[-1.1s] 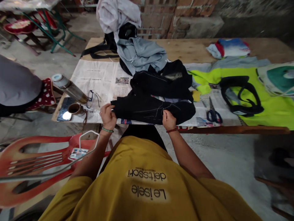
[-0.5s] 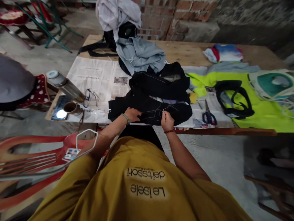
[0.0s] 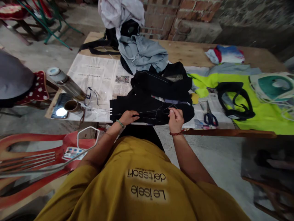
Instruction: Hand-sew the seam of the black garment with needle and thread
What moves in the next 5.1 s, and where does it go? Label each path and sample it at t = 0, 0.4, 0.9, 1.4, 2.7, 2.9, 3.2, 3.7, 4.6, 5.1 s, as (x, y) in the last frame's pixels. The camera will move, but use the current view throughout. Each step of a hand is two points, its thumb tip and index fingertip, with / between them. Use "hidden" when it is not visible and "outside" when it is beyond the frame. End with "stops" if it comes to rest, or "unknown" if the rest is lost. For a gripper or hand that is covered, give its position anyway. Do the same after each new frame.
sewing needle with white thread: (169, 109) (141, 124) (140, 119) stops
right hand: (171, 111)/(168, 108) (142, 125)/(139, 125) (141, 121)/(138, 122) stops

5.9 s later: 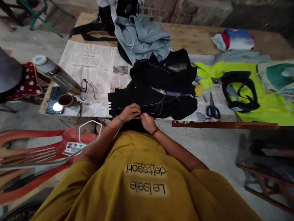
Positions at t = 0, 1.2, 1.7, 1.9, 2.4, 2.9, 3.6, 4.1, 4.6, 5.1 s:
sewing needle with white thread: (141, 114) (141, 113) (141, 113) (141, 114) (141, 114) (140, 107) (139, 106) stops
right hand: (141, 115)/(139, 117) (142, 114)/(142, 118) (142, 114)/(140, 115) (141, 115)/(141, 116) (142, 114)/(141, 117) (144, 116)/(143, 118) (139, 107)/(138, 107) (141, 104)/(140, 105) stops

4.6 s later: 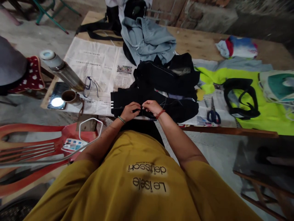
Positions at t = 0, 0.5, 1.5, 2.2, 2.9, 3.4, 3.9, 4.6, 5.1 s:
sewing needle with white thread: (142, 106) (142, 105) (143, 105) (143, 104) (143, 105) (145, 103) (149, 95) (218, 61) (226, 61)
right hand: (143, 105)/(143, 106) (143, 105)/(143, 106) (144, 106)/(143, 105) (144, 102)/(144, 103) (143, 105)/(143, 105) (145, 99)/(147, 100) (151, 97)/(147, 96) (223, 60)/(219, 57) unknown

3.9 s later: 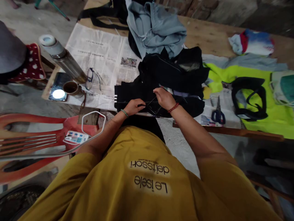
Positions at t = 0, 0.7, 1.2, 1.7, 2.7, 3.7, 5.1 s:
sewing needle with white thread: (153, 91) (232, 55) (242, 56) (253, 58) (145, 108) (143, 104) (142, 106)
left hand: (144, 107)/(146, 106) (144, 107)/(145, 106) (144, 106)/(145, 106) (145, 109)/(146, 105) (139, 110)/(141, 109) (140, 109)/(142, 109) (142, 106)/(141, 107)
right hand: (155, 93)/(151, 92) (238, 55)/(233, 52) unknown

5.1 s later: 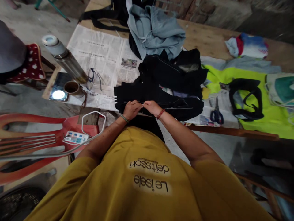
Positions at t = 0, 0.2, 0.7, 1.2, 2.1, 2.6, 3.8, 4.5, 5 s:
sewing needle with white thread: (143, 106) (143, 106) (144, 114) stops
left hand: (142, 106)/(141, 107) (143, 106)/(141, 108) (142, 105)/(141, 108) (143, 111)/(143, 111) (142, 109)/(143, 109) (142, 111)/(143, 112) (143, 107)/(143, 109) (140, 112)/(142, 111) (141, 111)/(142, 112)
right hand: (143, 105)/(143, 108) (142, 105)/(143, 109) (149, 113)/(149, 118) (144, 112)/(143, 115) (144, 116)/(144, 118) (143, 114)/(143, 118) (143, 116)/(142, 118) (144, 116)/(143, 116) (143, 113)/(144, 116)

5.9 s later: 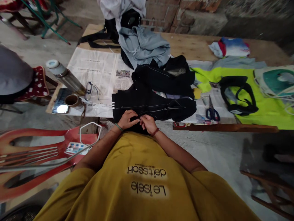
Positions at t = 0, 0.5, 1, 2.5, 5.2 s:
sewing needle with white thread: (140, 118) (139, 118) (143, 118) (161, 86) hidden
left hand: (138, 119)/(138, 117) (136, 115)/(137, 116) (135, 116)/(138, 114) (138, 116)/(138, 115) (127, 111)/(127, 111)
right hand: (139, 116)/(140, 119) (139, 118)/(140, 120) (146, 117)/(145, 118) (157, 87)/(153, 89) (172, 108)/(171, 110)

